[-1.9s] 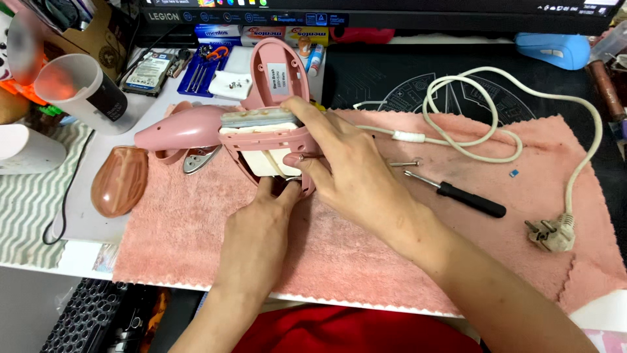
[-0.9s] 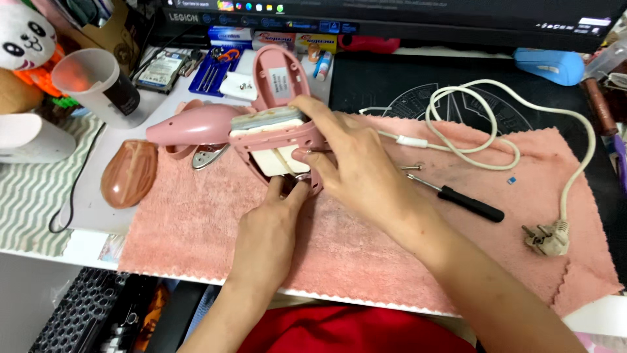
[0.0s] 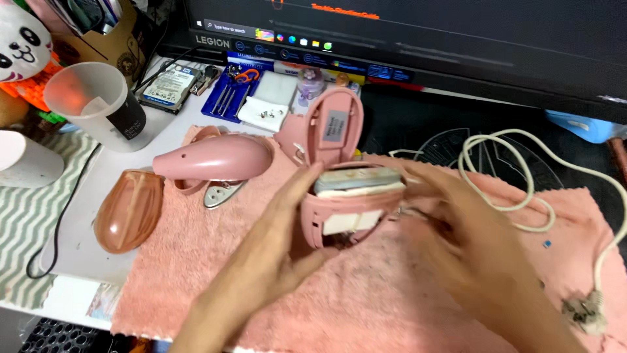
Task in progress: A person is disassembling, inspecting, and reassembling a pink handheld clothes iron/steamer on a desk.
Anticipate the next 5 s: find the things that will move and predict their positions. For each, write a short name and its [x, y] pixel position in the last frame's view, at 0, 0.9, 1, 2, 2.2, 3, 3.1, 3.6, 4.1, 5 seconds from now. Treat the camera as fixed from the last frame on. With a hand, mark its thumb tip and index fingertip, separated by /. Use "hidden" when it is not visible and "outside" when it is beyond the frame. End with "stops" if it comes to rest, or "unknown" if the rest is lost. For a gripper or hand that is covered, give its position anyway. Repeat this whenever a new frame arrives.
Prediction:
pink handheld steamer body: [351, 194] [345, 221] [343, 223] [357, 225] [356, 225] [351, 219] [354, 219] [356, 220] [355, 231] [350, 235]
thin silver precision screwdriver: [423, 215] [416, 310] [411, 308] [376, 276] [378, 277] hidden hidden hidden hidden [382, 284]
left hand: [336, 254]/[320, 164] [319, 261]/[315, 200] [321, 261]/[317, 200] [320, 269]/[316, 206] [316, 270]/[317, 205] [325, 262]/[317, 202] [324, 264]/[319, 203] [326, 265]/[322, 206] [325, 268]/[327, 210] [331, 268]/[332, 215]
right hand: [413, 222]/[396, 166] [423, 334]/[404, 301] [423, 343]/[404, 303] [375, 270]/[375, 256] [378, 272]/[371, 252] [392, 281]/[372, 249] [396, 281]/[375, 255] [386, 279]/[370, 253] [391, 293]/[377, 270] [519, 285]/[526, 261]

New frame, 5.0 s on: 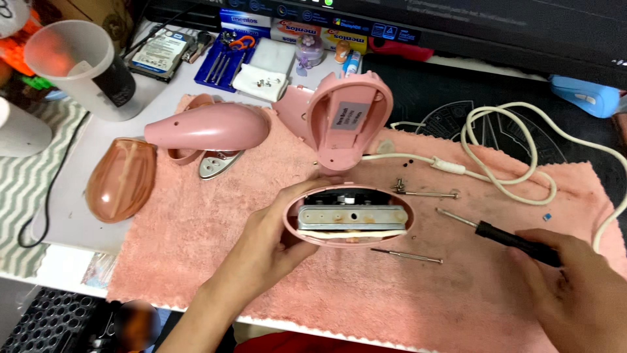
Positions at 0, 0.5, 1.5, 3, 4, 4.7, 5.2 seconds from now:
pink handheld steamer body: [348, 203] [358, 198] [352, 188] [332, 200] [340, 189] [345, 193] [333, 181]
thin silver precision screwdriver: [408, 256] [408, 256] [408, 256] [407, 258] [393, 258] [370, 271] [370, 259]
black-handled screwdriver: [506, 238] [424, 284] [391, 234] [482, 243] stops
left hand: [329, 237]/[330, 182] [321, 244]/[328, 179] [322, 240]/[324, 177] [320, 245]/[313, 181] [317, 240]/[311, 177] [310, 242]/[311, 178] [310, 240]/[306, 181]
right hand: [517, 257]/[524, 233] [409, 284]/[421, 272] [381, 248]/[391, 218] [436, 272]/[436, 266] [413, 263]/[402, 254] [373, 269]/[373, 267] [377, 265]/[377, 261]

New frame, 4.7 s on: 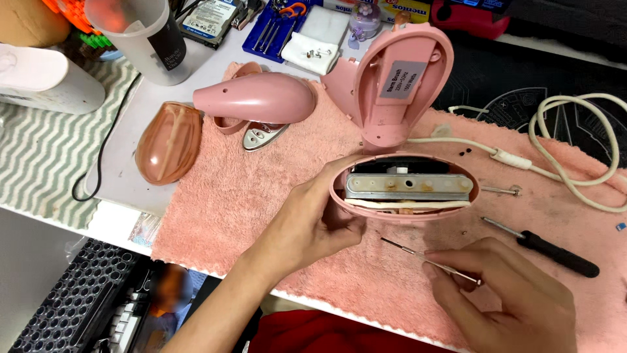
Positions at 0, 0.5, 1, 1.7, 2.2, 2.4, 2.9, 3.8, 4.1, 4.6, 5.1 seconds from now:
pink handheld steamer body: [404, 176] [391, 162] [331, 135] [346, 149] [351, 149] [356, 151] [362, 155] [364, 155] [372, 163] [391, 162] [368, 159]
thin silver precision screwdriver: [432, 262] [427, 249] [423, 243] [445, 238] [450, 236] [450, 239] [450, 242] [461, 235] [473, 230] [474, 185] [473, 207]
left hand: [358, 224]/[369, 156] [359, 223]/[362, 160] [316, 157]/[328, 139] [329, 171]/[362, 157] [341, 172]/[354, 148] [358, 180]/[365, 160] [367, 183]/[369, 156] [379, 188]/[367, 165] [412, 227]/[391, 183] [395, 235]/[369, 151] [419, 222]/[394, 221]
right hand: [429, 260]/[430, 258] [428, 256]/[430, 253] [443, 263]/[421, 240] [437, 234]/[432, 220] [446, 234]/[443, 230] [438, 241]/[442, 237] [436, 241]/[434, 249] [448, 233]/[439, 235] [468, 244]/[463, 227] [438, 200]/[453, 138] [400, 204]/[402, 164]

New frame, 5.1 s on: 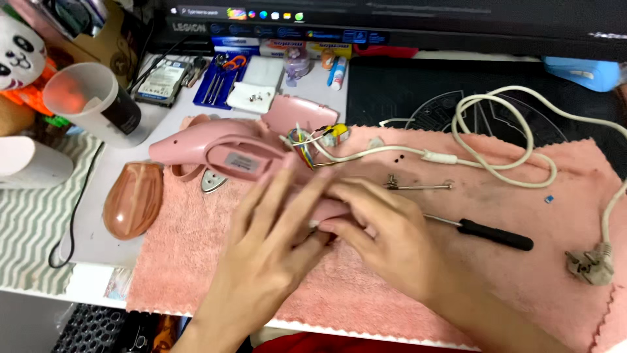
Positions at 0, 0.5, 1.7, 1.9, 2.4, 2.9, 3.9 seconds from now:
pink handheld steamer body: [289, 188] [287, 201] [284, 211] stops
thin silver precision screwdriver: [393, 212] [398, 230] [380, 248] [379, 247] [377, 239] [370, 233] [372, 238]
left hand: [340, 235]/[320, 237] [335, 241]/[324, 245] [324, 254]/[319, 253] [323, 246]/[329, 255] [325, 239]/[333, 243] [309, 274]/[315, 261] [364, 288]/[319, 230]
right hand: [325, 221]/[320, 187] [379, 246]/[365, 222] [362, 264]/[355, 239] [361, 265]/[354, 240] [358, 249]/[350, 228] [353, 242]/[347, 213] [354, 240]/[353, 212]

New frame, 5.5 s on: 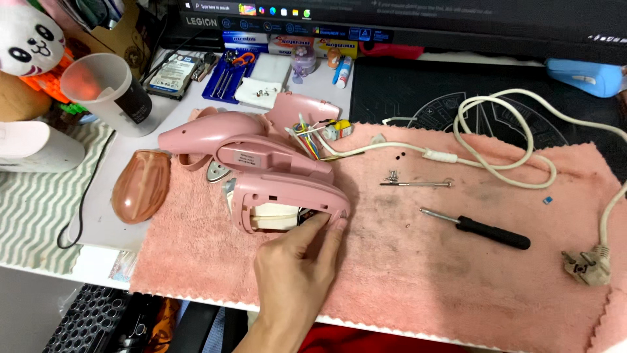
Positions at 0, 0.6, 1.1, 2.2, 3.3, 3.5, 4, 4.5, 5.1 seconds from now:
thin silver precision screwdriver: hidden [398, 211] [380, 210] [380, 211] [381, 212] [379, 212] [378, 213] stops
left hand: [342, 225]/[333, 215] [343, 230]/[352, 222] [344, 231]/[348, 225] [281, 224]/[323, 213] [325, 220]/[351, 247] [328, 220]/[333, 232] [327, 220]/[344, 226] [326, 222]/[341, 229] [326, 224]/[346, 277]

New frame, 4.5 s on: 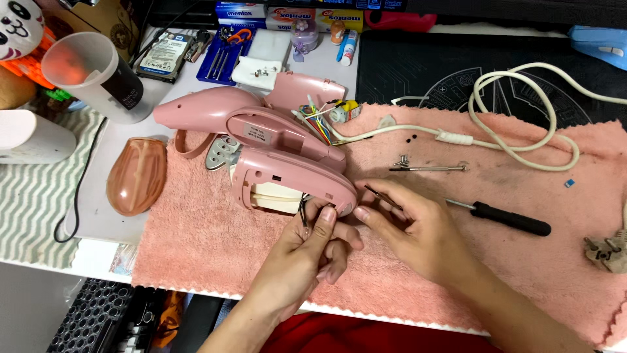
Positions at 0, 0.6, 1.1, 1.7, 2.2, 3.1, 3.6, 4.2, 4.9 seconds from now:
thin silver precision screwdriver: [385, 200] [383, 201] [382, 201] [381, 201] [379, 203] [372, 203] [382, 200] [389, 201] [390, 201]
left hand: [332, 210]/[348, 217] [332, 212]/[354, 267] [332, 209]/[349, 253] [339, 206]/[352, 224] [340, 207]/[347, 220] [327, 207]/[342, 218] [337, 204]/[350, 221] [339, 201]/[349, 232] [342, 214]/[353, 218]
right hand: [360, 215]/[355, 189] [358, 216]/[354, 190] [357, 215]/[352, 189] [357, 213]/[355, 188] [356, 216]/[355, 190] [353, 213]/[345, 192] [360, 214]/[356, 188] [366, 212]/[360, 182] [367, 209]/[360, 176]

